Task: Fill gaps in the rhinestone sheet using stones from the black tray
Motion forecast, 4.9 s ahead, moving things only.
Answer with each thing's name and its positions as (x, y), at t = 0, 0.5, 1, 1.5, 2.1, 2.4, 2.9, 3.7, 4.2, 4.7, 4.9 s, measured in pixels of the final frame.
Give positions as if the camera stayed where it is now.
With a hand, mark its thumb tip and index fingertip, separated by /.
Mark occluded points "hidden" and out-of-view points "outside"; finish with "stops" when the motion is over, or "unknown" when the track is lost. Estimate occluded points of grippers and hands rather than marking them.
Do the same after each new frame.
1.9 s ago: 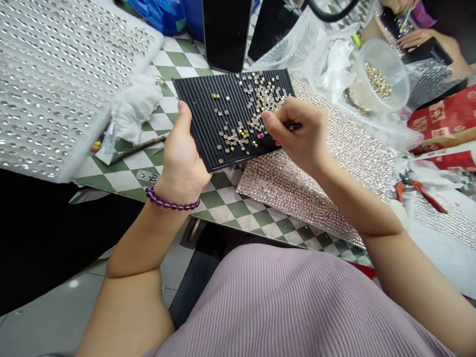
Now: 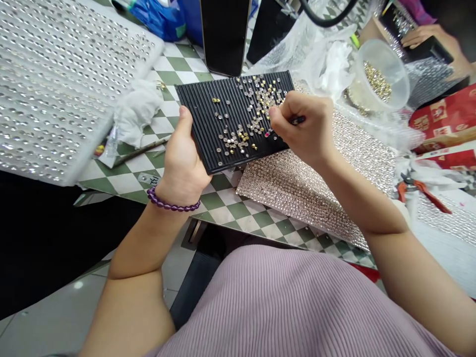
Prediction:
pink-tipped rhinestone picker pen: (290, 123) (287, 175) (285, 178) (294, 172) (307, 133) (296, 177) (287, 183) (295, 124) (300, 177) (295, 183) (292, 183)
right hand: (271, 107)/(296, 127) (268, 169)/(287, 181) (268, 172)/(286, 183) (274, 163)/(292, 177) (291, 117)/(308, 140) (278, 168)/(298, 182) (271, 177)/(290, 188) (278, 108)/(298, 130) (282, 172)/(302, 184) (276, 178)/(296, 188) (275, 178)/(293, 189)

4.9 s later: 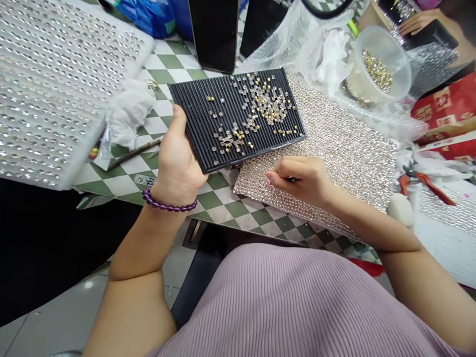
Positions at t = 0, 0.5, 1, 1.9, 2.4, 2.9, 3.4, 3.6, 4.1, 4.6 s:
pink-tipped rhinestone picker pen: (289, 179) (294, 174) (287, 174) (301, 129) (291, 181) (292, 182) (298, 179) (306, 150) (275, 132) (277, 128)
right hand: (271, 175)/(290, 186) (274, 167)/(291, 179) (269, 169)/(286, 179) (278, 115)/(297, 138) (274, 178)/(291, 186) (275, 178)/(292, 187) (277, 173)/(295, 184) (281, 138)/(299, 156) (250, 116)/(275, 135) (248, 111)/(274, 132)

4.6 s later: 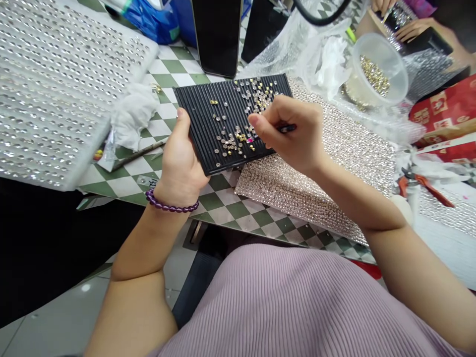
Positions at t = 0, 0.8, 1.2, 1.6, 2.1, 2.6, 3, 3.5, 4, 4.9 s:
pink-tipped rhinestone picker pen: (278, 131) (300, 185) (307, 175) (265, 132) (305, 179) (305, 183) (302, 183) (312, 142) (275, 117) (315, 144)
right hand: (250, 115)/(275, 135) (280, 181)/(296, 190) (283, 169)/(301, 181) (238, 121)/(264, 136) (285, 172)/(303, 184) (286, 180)/(301, 190) (283, 179)/(297, 188) (289, 130)/(304, 148) (251, 106)/(280, 121) (294, 132)/(309, 152)

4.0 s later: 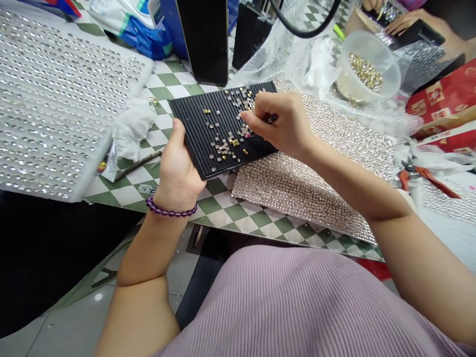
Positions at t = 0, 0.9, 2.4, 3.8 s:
pink-tipped rhinestone picker pen: (264, 121) (304, 144) (301, 145) (295, 182)
right hand: (240, 112)/(270, 124) (283, 133)/(300, 152) (279, 136)/(297, 152) (276, 182)/(290, 189)

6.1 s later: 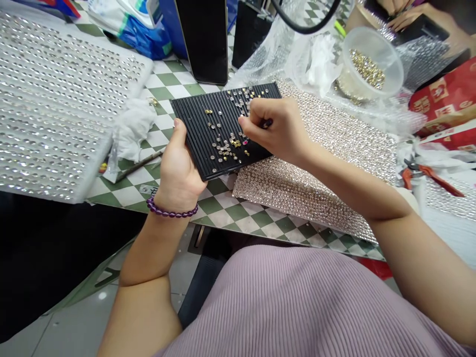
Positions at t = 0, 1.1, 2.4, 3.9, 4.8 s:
pink-tipped rhinestone picker pen: (262, 127) (297, 183) (279, 115) (311, 189) (260, 114)
right hand: (241, 117)/(265, 129) (283, 179)/(302, 188) (257, 103)/(279, 118) (293, 183)/(307, 195) (241, 108)/(262, 117)

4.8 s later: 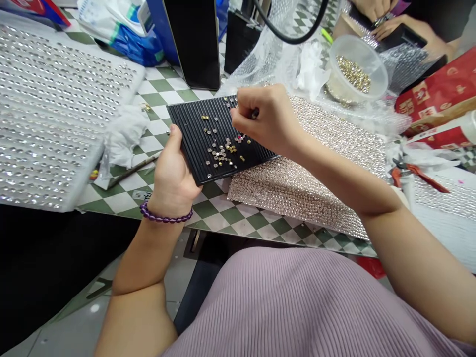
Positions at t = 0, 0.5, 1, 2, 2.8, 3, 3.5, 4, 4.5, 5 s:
black grooved rhinestone tray: (228, 137) (228, 137) (228, 136) (232, 136) (235, 141) (235, 139) (239, 140) stops
pink-tipped rhinestone picker pen: (251, 119) (256, 121) (277, 120) (307, 197) (272, 118) (272, 122) (284, 124) (274, 124) (272, 120) (284, 124)
left hand: (174, 124)/(206, 118) (175, 125)/(206, 118) (175, 125)/(207, 119) (179, 123)/(211, 116) (182, 128)/(210, 121) stops
right hand: (233, 113)/(253, 121) (235, 111)/(262, 122) (253, 106)/(280, 124) (290, 188)/(301, 199) (250, 109)/(273, 121) (252, 113)/(272, 125) (260, 114)/(282, 129) (250, 114)/(272, 129) (248, 111)/(271, 125) (263, 115)/(283, 130)

